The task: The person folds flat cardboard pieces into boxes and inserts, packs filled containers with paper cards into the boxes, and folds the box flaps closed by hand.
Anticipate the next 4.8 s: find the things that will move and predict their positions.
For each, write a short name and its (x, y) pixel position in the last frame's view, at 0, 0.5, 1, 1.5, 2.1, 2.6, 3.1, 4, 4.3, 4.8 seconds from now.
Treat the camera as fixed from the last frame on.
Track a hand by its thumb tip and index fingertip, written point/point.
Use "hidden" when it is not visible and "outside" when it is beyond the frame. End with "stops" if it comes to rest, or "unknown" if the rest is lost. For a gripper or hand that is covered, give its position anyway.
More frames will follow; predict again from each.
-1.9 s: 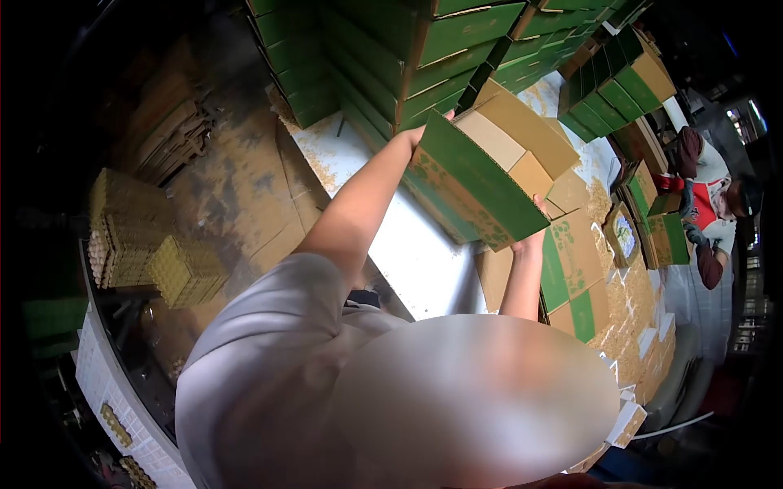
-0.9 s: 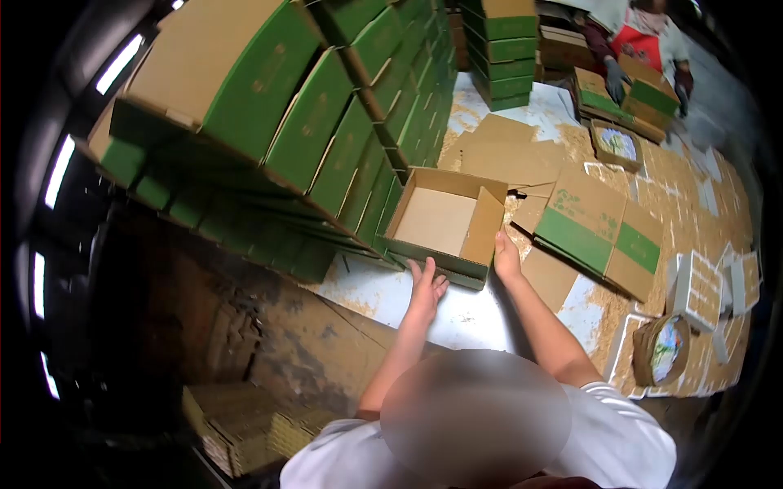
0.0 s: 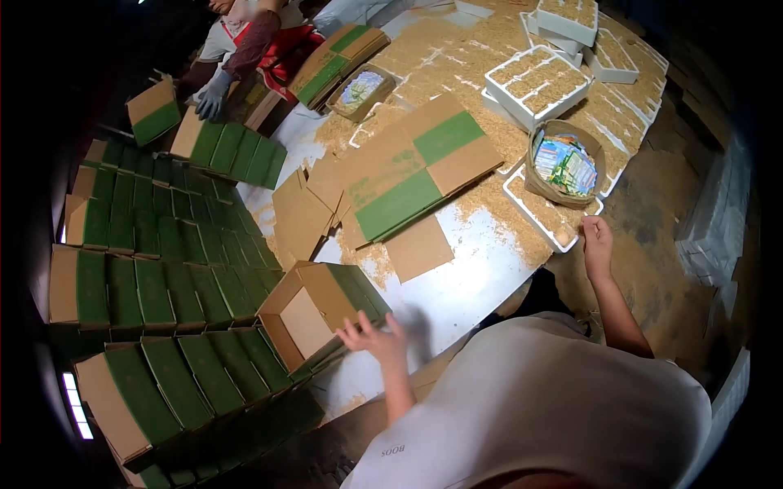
green and brown cardboard box: (417, 166) (417, 166) (409, 168) (424, 166) (422, 184) (435, 241) (424, 261) (435, 234) (441, 248) (448, 263)
left hand: (387, 314)/(357, 311) (427, 207)/(395, 176) (363, 214)/(349, 225) (388, 207)/(383, 218) (392, 279)/(373, 276) (378, 342)/(376, 326) (396, 309)/(367, 298) (410, 261)/(403, 264) (374, 282)/(358, 277) (432, 296)/(393, 273)
right hand: (583, 222)/(579, 224) (616, 190)/(611, 194) (481, 152)/(487, 118) (465, 135)/(491, 115) (469, 102)/(462, 99) (449, 157)/(437, 137) (444, 241)/(422, 208) (411, 215)/(393, 204) (456, 281)/(435, 235) (477, 208)/(469, 213)

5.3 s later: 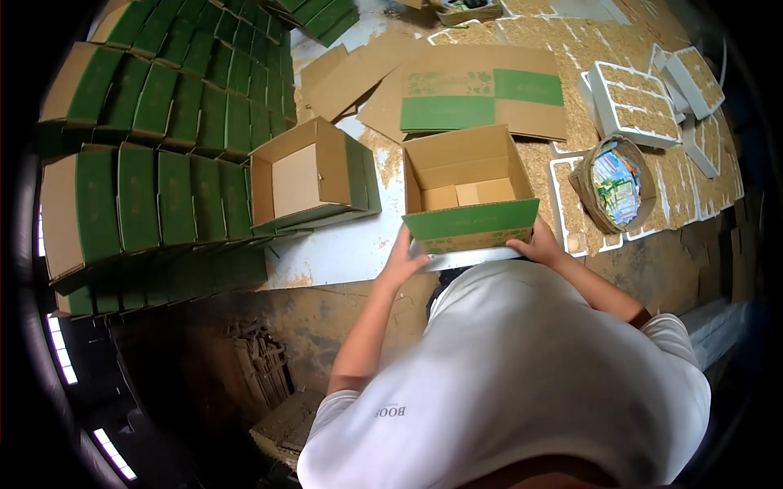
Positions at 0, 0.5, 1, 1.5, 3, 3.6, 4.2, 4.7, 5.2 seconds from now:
green and brown cardboard box: (466, 189) (462, 213) (463, 209) (466, 180) (482, 169) (473, 164) (476, 194) (471, 183) (466, 181)
white foam tray filled with husks: (634, 104) (634, 104) (635, 106) (634, 105) (471, 173) (482, 167) (482, 192) (470, 185) (513, 176)
brown cardboard insert sheet: (384, 108) (384, 108) (384, 108) (384, 108) (384, 108) (384, 108) (384, 108) (384, 108) (378, 88)
left hand: (426, 257)/(414, 215) (431, 248)/(425, 220) (435, 231)/(434, 222) (436, 204)/(428, 192) (424, 181)/(426, 172) (426, 181)/(430, 177) (421, 214)/(421, 213) (380, 151)/(389, 157) (374, 114)/(374, 111)
right hand: (510, 241)/(516, 207) (597, 208)/(589, 193) (669, 100)/(661, 114) (672, 114)/(657, 112) (531, 153)/(525, 153) (505, 161)/(523, 165) (503, 197)/(523, 173) (487, 175)/(500, 150) (527, 184)/(528, 166)

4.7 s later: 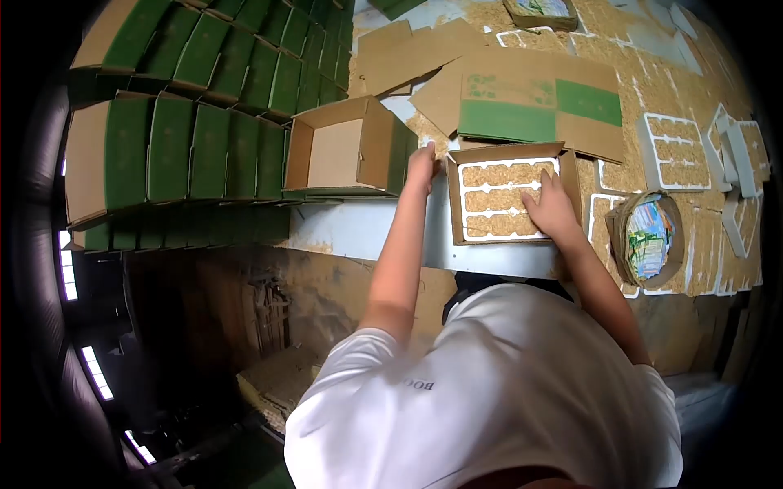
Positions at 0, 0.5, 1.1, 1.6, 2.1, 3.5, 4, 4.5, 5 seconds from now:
green and brown cardboard box: (509, 194) (504, 191) (504, 191) (532, 198) (513, 189) (521, 176) (515, 176) (496, 183) (490, 185)
white foam tray filled with husks: (508, 199) (552, 209) (552, 209) (552, 209) (552, 209) (552, 209) (552, 209) hidden hidden
brown cardboard insert sheet: (439, 99) (436, 76) (369, 119) (483, 185) (529, 202) (502, 199) (504, 192) (503, 192) (501, 200)
left hand: (426, 140)/(434, 149) (427, 102)/(428, 99) (355, 189)/(348, 188) (432, 223)/(415, 203) (496, 219)/(500, 205) (544, 233)/(552, 209) (559, 239)/(555, 206) (543, 233)/(562, 192) (470, 207)/(447, 184)
right hand: (527, 193)/(546, 171) (564, 219)/(569, 201) (662, 251)/(668, 244) (575, 190)/(579, 177) (574, 198)/(566, 187) (573, 185)/(564, 175) (572, 187)/(563, 184) (567, 193)/(561, 181) (535, 209)/(540, 176)

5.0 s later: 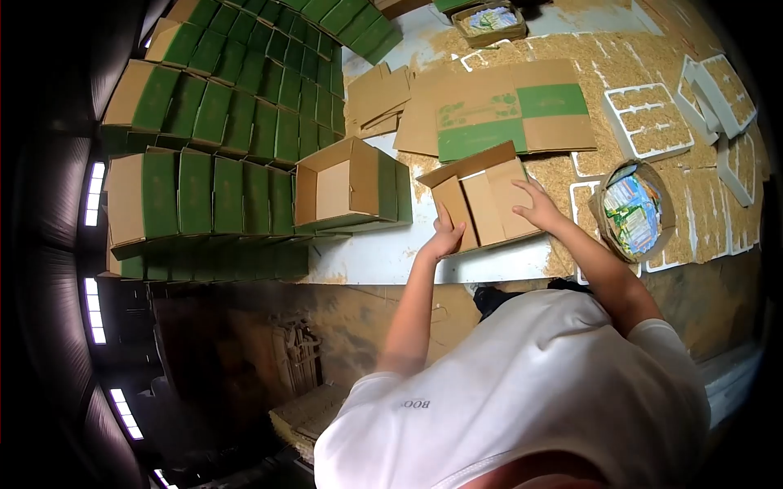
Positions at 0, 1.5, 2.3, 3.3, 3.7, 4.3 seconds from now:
green and brown cardboard box: (482, 200) (324, 160) (334, 170) (318, 180) (318, 184) (327, 185)
left hand: (457, 221)/(436, 204) (268, 171)/(277, 170) (268, 177)/(286, 169) (300, 206)/(290, 193) (314, 202)/(307, 211) (312, 210)/(308, 222)
right hand: (515, 210)/(515, 178) (341, 163)/(341, 165) (353, 158)/(351, 163) (523, 222)/(524, 211) outside outside

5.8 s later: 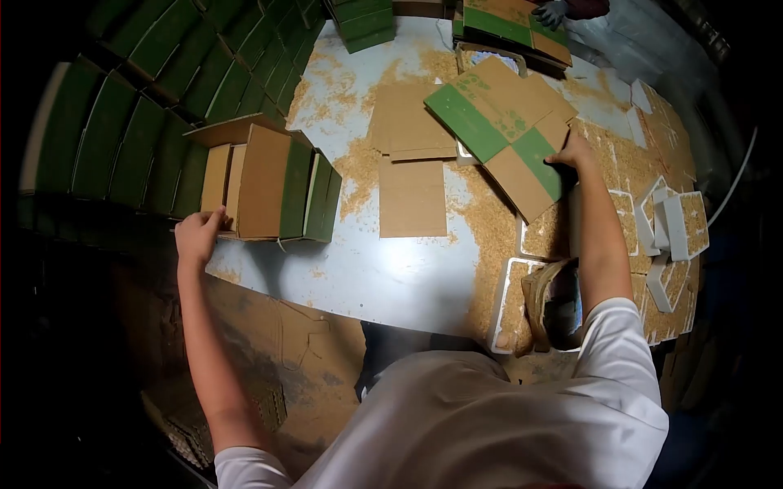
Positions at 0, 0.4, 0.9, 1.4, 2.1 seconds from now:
green and brown cardboard box: (247, 185) (239, 182) (230, 175) stops
green and brown cardboard box: (505, 134) (501, 134) (468, 156) (472, 161) (460, 195)
left hand: (220, 206)/(220, 220) (221, 207)/(221, 221) (269, 247)/(257, 224) (473, 153)/(406, 124) (401, 247)/(396, 192)
right hand: (551, 159)/(570, 121) (553, 167)/(571, 118) (533, 178)/(544, 177) (510, 188)/(508, 191) (529, 182)/(519, 136)

